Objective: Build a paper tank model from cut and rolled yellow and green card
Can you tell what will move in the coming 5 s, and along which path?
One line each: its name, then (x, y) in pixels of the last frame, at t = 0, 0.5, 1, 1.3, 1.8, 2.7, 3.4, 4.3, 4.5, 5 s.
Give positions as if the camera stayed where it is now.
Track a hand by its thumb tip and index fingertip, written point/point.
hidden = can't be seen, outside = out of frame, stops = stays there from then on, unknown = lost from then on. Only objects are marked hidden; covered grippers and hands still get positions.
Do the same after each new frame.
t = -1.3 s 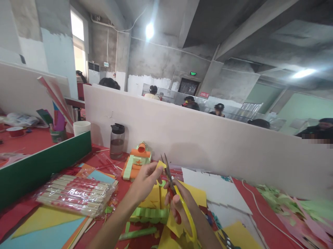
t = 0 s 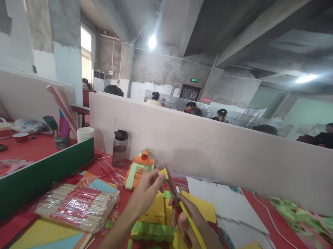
yellow-handled scissors: (180, 203) (180, 204) (180, 203) (179, 203) (179, 203) (179, 204) (180, 204) (180, 203) (179, 203) (187, 200)
small yellow card cutout: (163, 174) (163, 174) (164, 174) (164, 174) (163, 174) (163, 174) (165, 174) (166, 176) (165, 176) (170, 182)
left hand: (166, 173)/(164, 186) (166, 174)/(164, 186) (167, 174)/(165, 187) (167, 174)/(164, 187) (167, 174)/(164, 187) (167, 174)/(164, 186) (168, 174)/(165, 187) (171, 176)/(169, 189) (171, 177)/(169, 190) (174, 186)/(171, 198)
right hand: (183, 211)/(170, 207) (182, 211)/(169, 205) (183, 211)/(168, 206) (180, 209)/(167, 205) (174, 208)/(170, 208) (177, 207)/(170, 208) (176, 207)/(168, 204) (175, 205)/(168, 203) (175, 205)/(167, 204) (177, 198)/(175, 198)

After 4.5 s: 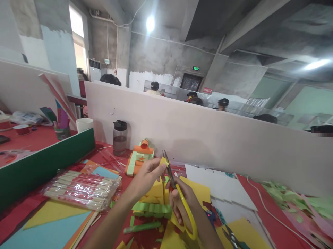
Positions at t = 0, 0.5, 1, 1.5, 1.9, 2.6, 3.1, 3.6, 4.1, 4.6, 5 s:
yellow-handled scissors: (176, 185) (184, 183) (190, 181) (193, 180) (186, 181) (177, 187) stops
small yellow card cutout: (163, 163) (168, 167) (173, 181) (176, 176) (171, 166) (167, 160) stops
left hand: (169, 163)/(167, 175) (172, 171)/(169, 182) (178, 183)/(174, 191) (179, 181)/(174, 184) (171, 167)/(167, 174) (169, 162)/(167, 171) (171, 162)/(168, 172) (171, 162)/(169, 173) (170, 162)/(168, 172) (168, 161)/(167, 170) (167, 160)/(165, 170)
right hand: (172, 187)/(166, 187) (175, 181)/(173, 181) (174, 181)/(180, 174) (178, 179)/(183, 174) (182, 182)/(175, 178) (173, 185)/(165, 184) (173, 186)/(165, 183) (180, 183)/(167, 184) (177, 186)/(166, 185) unknown

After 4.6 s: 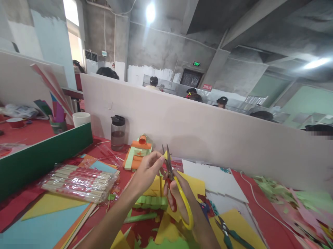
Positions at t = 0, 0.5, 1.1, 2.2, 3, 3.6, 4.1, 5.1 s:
yellow-handled scissors: (173, 180) (173, 181) (173, 180) (173, 180) (175, 179) (176, 178) (190, 174) (181, 175)
small yellow card cutout: (165, 155) (165, 156) (165, 157) (165, 155) (164, 156) (165, 157) (173, 174) (167, 158)
left hand: (166, 156)/(165, 165) (164, 155)/(163, 165) (165, 155)/(163, 165) (166, 156)/(164, 166) (167, 159)/(166, 173) (167, 161)/(165, 174) (173, 179)/(172, 191) (165, 158)/(164, 165)

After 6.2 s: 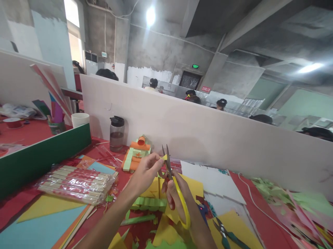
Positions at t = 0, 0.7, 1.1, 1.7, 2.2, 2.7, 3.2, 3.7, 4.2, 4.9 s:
right hand: (168, 177)/(162, 178) (168, 180)/(163, 183) (169, 177)/(162, 179) (166, 177)/(162, 180) (167, 177)/(162, 179) (165, 180)/(163, 186) (166, 182)/(161, 181) stops

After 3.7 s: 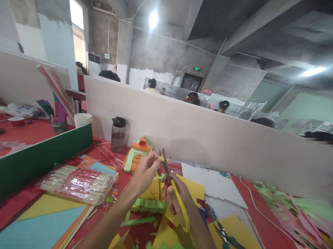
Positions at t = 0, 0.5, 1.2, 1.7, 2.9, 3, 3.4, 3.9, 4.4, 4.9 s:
yellow-handled scissors: (171, 183) (171, 182) (171, 183) (171, 183) (171, 182) (172, 182) (179, 179) (186, 178) (185, 180) (186, 183)
small yellow card cutout: (163, 159) (163, 159) (163, 159) (164, 160) (164, 161) (164, 162) (165, 163) (171, 179) (170, 180) (173, 194)
left hand: (162, 158)/(160, 166) (162, 158)/(160, 165) (162, 158)/(160, 166) (163, 157)/(160, 166) (166, 162)/(162, 171) (166, 163)/(163, 172) (166, 163)/(163, 172) (174, 181)/(169, 185) (171, 178)/(166, 182) (173, 195)/(175, 198)
right hand: (167, 182)/(162, 182) (166, 182)/(162, 183) (167, 181)/(162, 184) (165, 181)/(162, 185) (166, 181)/(162, 183) (168, 181)/(162, 182) (176, 176)/(171, 179) (172, 178)/(178, 172) (172, 183)/(175, 176) (175, 194)/(174, 182)

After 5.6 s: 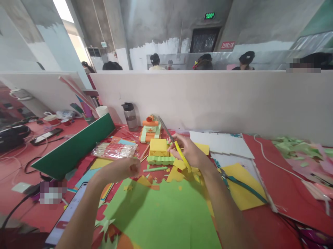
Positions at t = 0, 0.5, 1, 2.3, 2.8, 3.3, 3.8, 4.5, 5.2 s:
yellow-handled scissors: (175, 143) (175, 151) (212, 154) (215, 166) (212, 162) (217, 171) stops
yellow card sheet with jagged edge: (201, 150) (201, 150) (190, 160) (164, 206) (169, 202) (164, 214) stops
rolled green card tube: (155, 169) (155, 169) (155, 169) (155, 169) (155, 169) (155, 169) (155, 169) (187, 178) (180, 180)
left hand: (137, 175)/(138, 176) (128, 184)/(126, 185) (165, 170)/(168, 167) (173, 183)/(176, 188) (178, 182)/(181, 181) (168, 178)/(179, 172) (146, 178)/(152, 172) (174, 183)/(178, 180) (171, 184)/(176, 184)
right hand: (169, 150)/(170, 146) (175, 157)/(170, 150) (201, 152)/(206, 150) (219, 170)/(214, 161) (210, 160)/(206, 157) (181, 172)/(178, 168) (174, 181)/(170, 175) (175, 167)/(169, 171) (167, 172)/(166, 170)

